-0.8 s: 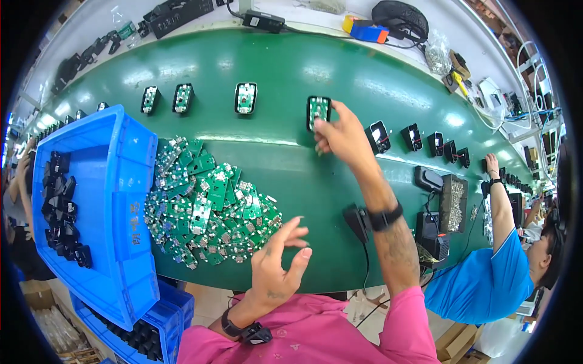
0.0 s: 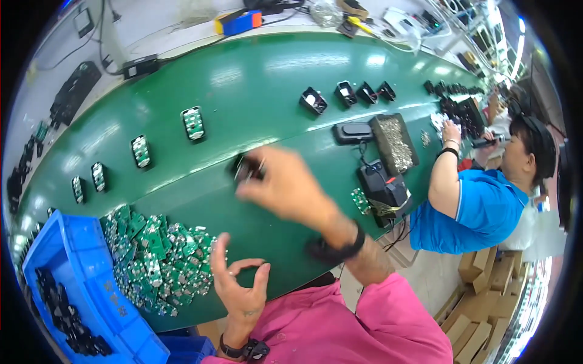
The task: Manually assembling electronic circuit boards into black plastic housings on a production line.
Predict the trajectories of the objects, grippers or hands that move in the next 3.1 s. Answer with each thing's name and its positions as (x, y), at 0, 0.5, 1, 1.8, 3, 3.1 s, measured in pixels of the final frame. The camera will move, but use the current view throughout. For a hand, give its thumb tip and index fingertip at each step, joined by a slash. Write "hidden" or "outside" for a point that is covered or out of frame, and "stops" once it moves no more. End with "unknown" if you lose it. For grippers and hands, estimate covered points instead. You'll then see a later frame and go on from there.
black plastic housing: (248, 169) (266, 252) (259, 246) (285, 255) (290, 248) (290, 248)
green circuit board: (361, 201) (361, 201) (338, 222) (340, 253) (295, 257) (296, 256)
left hand: (265, 265)/(226, 239) (280, 263)/(258, 233) (271, 256)/(272, 252) (291, 264)/(293, 271) (295, 269)/(287, 233) (294, 269)/(289, 235)
right hand: (247, 190)/(249, 167) (304, 251)/(304, 224) (324, 250)/(335, 228) (343, 259)/(343, 252) (308, 261)/(304, 251) (308, 260)/(304, 245)

